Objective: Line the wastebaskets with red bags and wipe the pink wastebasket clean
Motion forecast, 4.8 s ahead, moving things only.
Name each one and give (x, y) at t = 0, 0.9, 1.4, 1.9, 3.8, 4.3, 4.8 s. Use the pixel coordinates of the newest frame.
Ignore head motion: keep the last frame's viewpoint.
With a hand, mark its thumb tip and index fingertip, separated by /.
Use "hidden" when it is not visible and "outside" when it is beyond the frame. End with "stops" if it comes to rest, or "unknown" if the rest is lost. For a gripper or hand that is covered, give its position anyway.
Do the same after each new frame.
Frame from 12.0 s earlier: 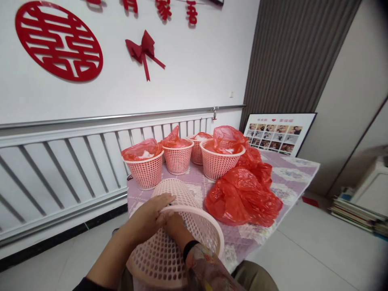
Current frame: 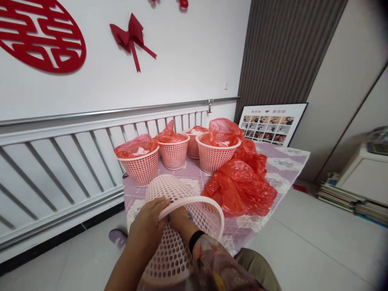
empty pink mesh wastebasket: (178, 225) (180, 216) (179, 224) (178, 223) (173, 228) stops
blue-gray striped cloth: (189, 216) (195, 249) (178, 234) (166, 224) (162, 257) (167, 223) hidden
left hand: (163, 213)/(169, 201) (155, 212)/(157, 201) (149, 227)/(153, 216) (148, 229)/(152, 218) (141, 230)/(146, 214) (143, 228)/(149, 214) (144, 229)/(151, 212)
right hand: (169, 217)/(164, 206) (198, 262)/(189, 235) unknown

